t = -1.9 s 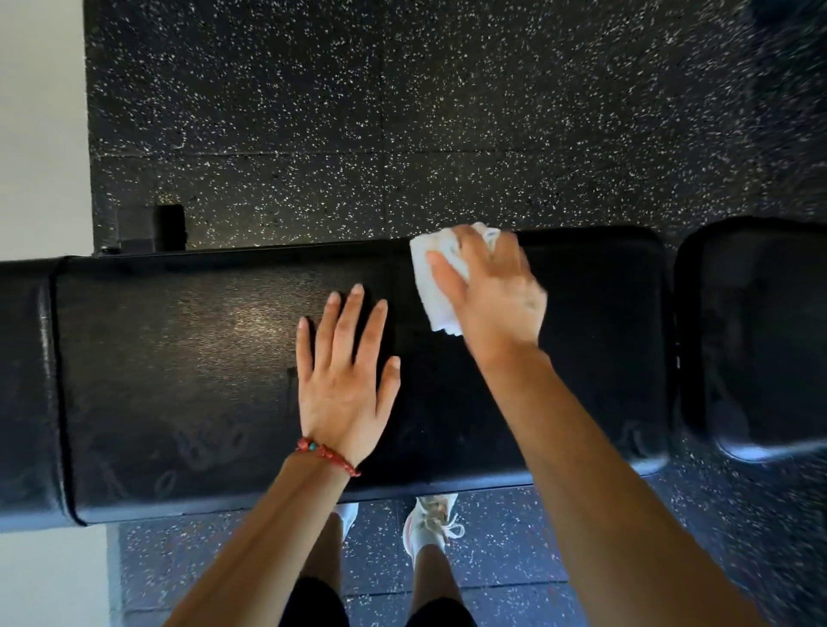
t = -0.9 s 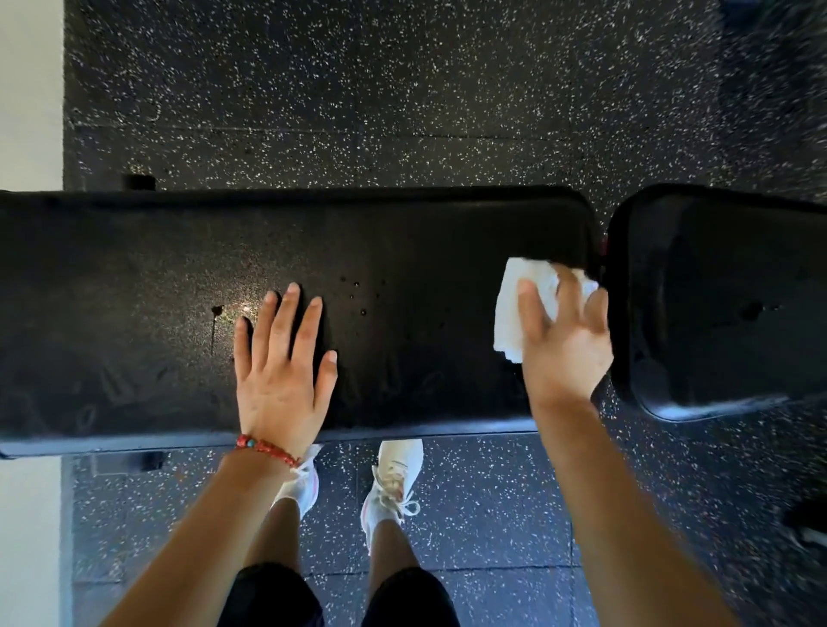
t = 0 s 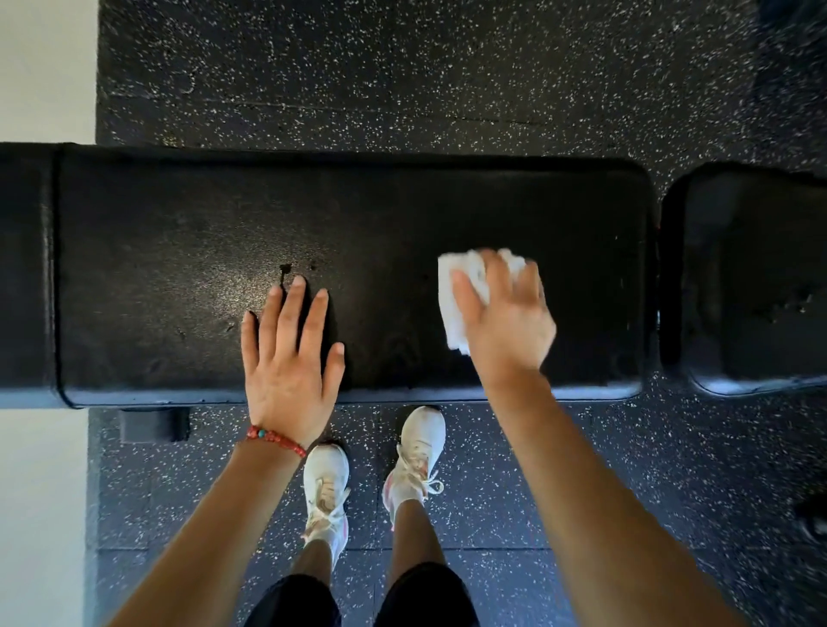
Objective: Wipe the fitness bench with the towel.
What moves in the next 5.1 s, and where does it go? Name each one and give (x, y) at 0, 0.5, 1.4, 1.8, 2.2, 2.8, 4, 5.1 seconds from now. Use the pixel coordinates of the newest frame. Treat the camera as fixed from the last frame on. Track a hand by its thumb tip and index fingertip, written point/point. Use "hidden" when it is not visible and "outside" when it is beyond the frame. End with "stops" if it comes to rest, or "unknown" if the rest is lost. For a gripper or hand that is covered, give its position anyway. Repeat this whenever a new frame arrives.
white folded towel: (476, 295) (412, 323) (284, 305) (293, 363) (488, 355) (656, 343) (756, 264) outside
left hand: (334, 336)/(316, 291) (259, 332)/(239, 290) (219, 344)/(214, 301) (251, 351)/(249, 306) (389, 331)/(379, 288) (563, 310)/(546, 271) (650, 270)/(630, 227) (725, 264)/(707, 221)
right hand: (455, 271)/(478, 262) (394, 295)/(419, 290) (262, 283)/(296, 274) (280, 342)/(311, 329) (486, 333)/(503, 321) (654, 321)/(656, 309) (756, 233)/(757, 237) outside

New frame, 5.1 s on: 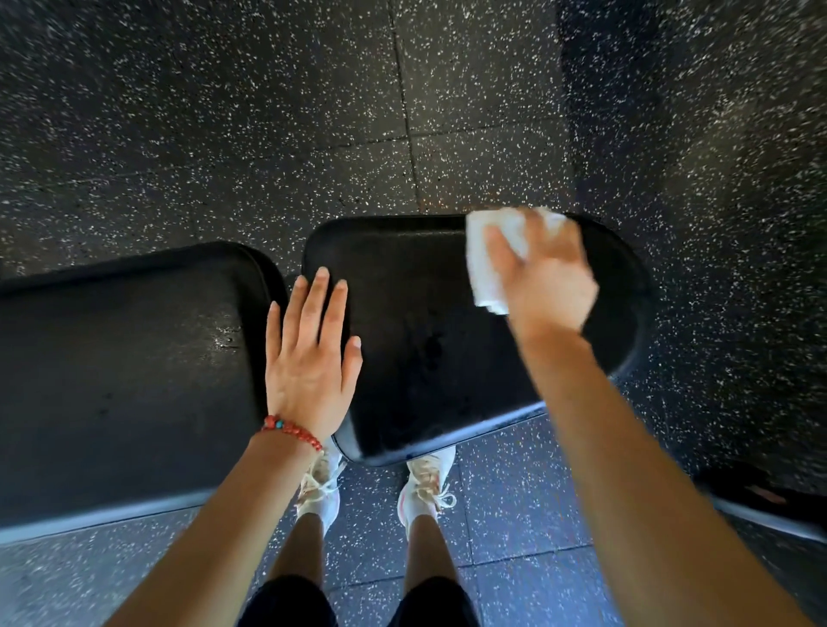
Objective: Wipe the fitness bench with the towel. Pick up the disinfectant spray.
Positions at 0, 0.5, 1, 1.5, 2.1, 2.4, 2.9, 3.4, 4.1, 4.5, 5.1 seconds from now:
white folded towel: (508, 255) (493, 310) (476, 336) (462, 418) (662, 296) (604, 325) (517, 330) (506, 499) hidden hidden hidden
left hand: (350, 331)/(333, 284) (322, 334)/(307, 287) (294, 359)/(283, 315) (365, 373)/(364, 323) (428, 367)/(427, 314) (428, 367)/(427, 314) (431, 370)/(421, 321) (394, 451)/(387, 376) unknown
right hand: (490, 230)/(526, 215) (471, 285)/(498, 278) (461, 314)/(488, 306) (453, 394)/(477, 381) (681, 263)/(697, 273) (599, 293)/(620, 287) (504, 306)/(525, 298) (535, 470)/(527, 503) unknown

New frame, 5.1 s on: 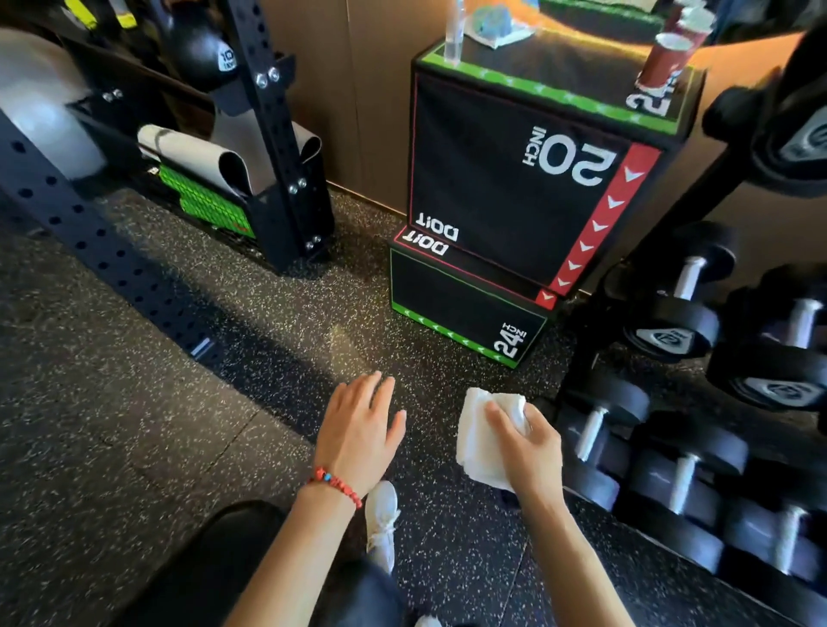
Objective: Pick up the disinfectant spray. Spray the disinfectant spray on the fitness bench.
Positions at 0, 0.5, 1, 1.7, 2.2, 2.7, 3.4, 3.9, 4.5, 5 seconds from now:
white folded towel: (488, 437) (472, 279) (507, 164) (501, 70) (500, 59) (495, 60) (426, 107) (308, 194) (184, 321) (133, 400)
clear disinfectant spray bottle: (454, 31) (454, 31) (454, 31) (454, 31) (457, 25) (445, 28) (390, 125) (293, 245) (217, 387) (231, 467)
left hand: (397, 413)/(384, 385) (389, 263)/(380, 244) (440, 174)/(432, 158) (441, 45)/(434, 34) (465, 17)/(457, 13) (449, 1)/(447, 14) (373, 99)/(387, 107) (260, 218)/(275, 221) (124, 387)/(193, 377) (146, 523)/(195, 477)
right hand: (490, 402)/(494, 421) (475, 251)/(480, 271) (511, 149)/(523, 163) (506, 54)/(508, 68) (504, 37)/(509, 64) (499, 45)/(500, 57) (415, 93)/(417, 97) (286, 182)/(295, 182) (147, 323)/(151, 324) (97, 418)/(101, 415)

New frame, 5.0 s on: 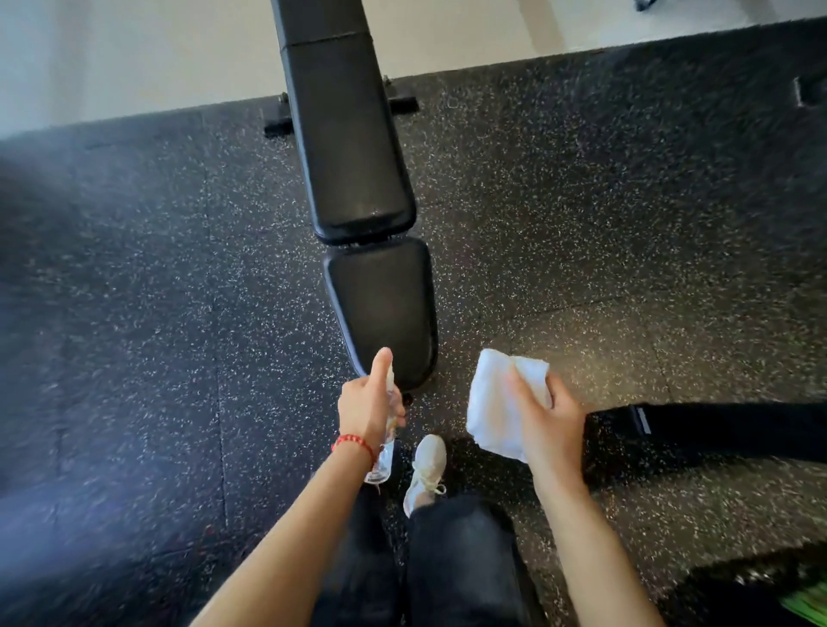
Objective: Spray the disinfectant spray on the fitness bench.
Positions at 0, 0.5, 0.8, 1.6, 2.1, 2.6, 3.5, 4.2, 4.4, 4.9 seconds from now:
white folded towel: (505, 403) (457, 375) (457, 347) (304, 208) (318, 147) (318, 72) outside outside outside outside
clear disinfectant spray bottle: (385, 424) (368, 408) (357, 381) (232, 217) (248, 158) (248, 92) outside outside outside outside
left hand: (388, 346)/(397, 396) (368, 344)/(380, 384) (350, 311)/(368, 358) (241, 153)/(237, 197) (252, 93)/(264, 139) (247, 18)/(262, 77) outside outside outside outside
right hand: (509, 367)/(510, 371) (457, 343)/(459, 344) (457, 319)/(458, 321) (317, 184)/(315, 185) (329, 129)/(328, 128) (329, 58)/(326, 51) outside outside outside outside

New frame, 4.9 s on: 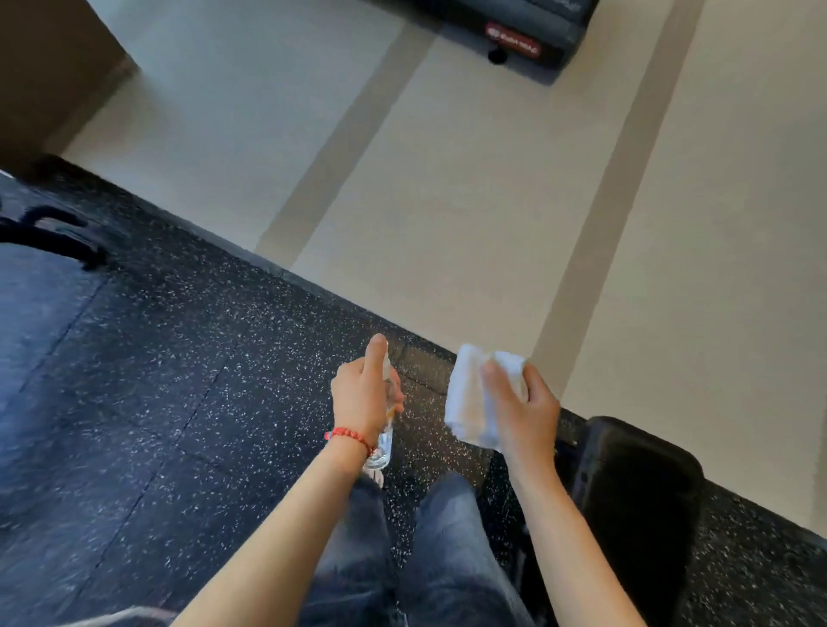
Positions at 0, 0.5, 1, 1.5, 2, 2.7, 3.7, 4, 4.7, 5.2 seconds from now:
white folded towel: (485, 396) (242, 247) (68, 102) outside outside outside outside outside outside outside
clear disinfectant spray bottle: (385, 414) (165, 321) (0, 205) outside outside outside outside outside outside outside
left hand: (374, 335)/(399, 389) (120, 261)/(177, 300) outside/(3, 187) outside outside outside outside outside outside outside
right hand: (489, 361)/(490, 376) (226, 216)/(249, 234) (40, 80)/(49, 84) outside outside outside outside outside outside outside

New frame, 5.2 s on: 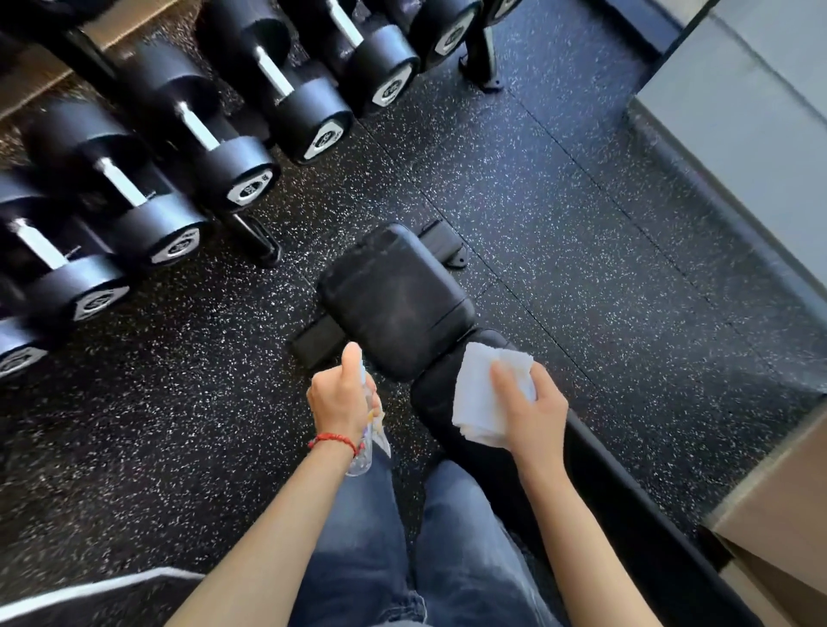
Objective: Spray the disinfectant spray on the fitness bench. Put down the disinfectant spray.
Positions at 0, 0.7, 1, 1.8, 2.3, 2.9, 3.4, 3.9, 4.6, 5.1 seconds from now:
white folded towel: (492, 393) (349, 310) (280, 300) outside outside outside outside outside outside outside
clear disinfectant spray bottle: (363, 416) (238, 367) (183, 391) outside outside outside outside outside outside outside
left hand: (354, 346)/(378, 392) (212, 301)/(258, 347) (123, 327)/(196, 360) outside outside outside outside outside outside outside
right hand: (495, 365)/(500, 384) (345, 280)/(351, 289) (260, 269)/(291, 286) outside outside outside outside outside outside outside

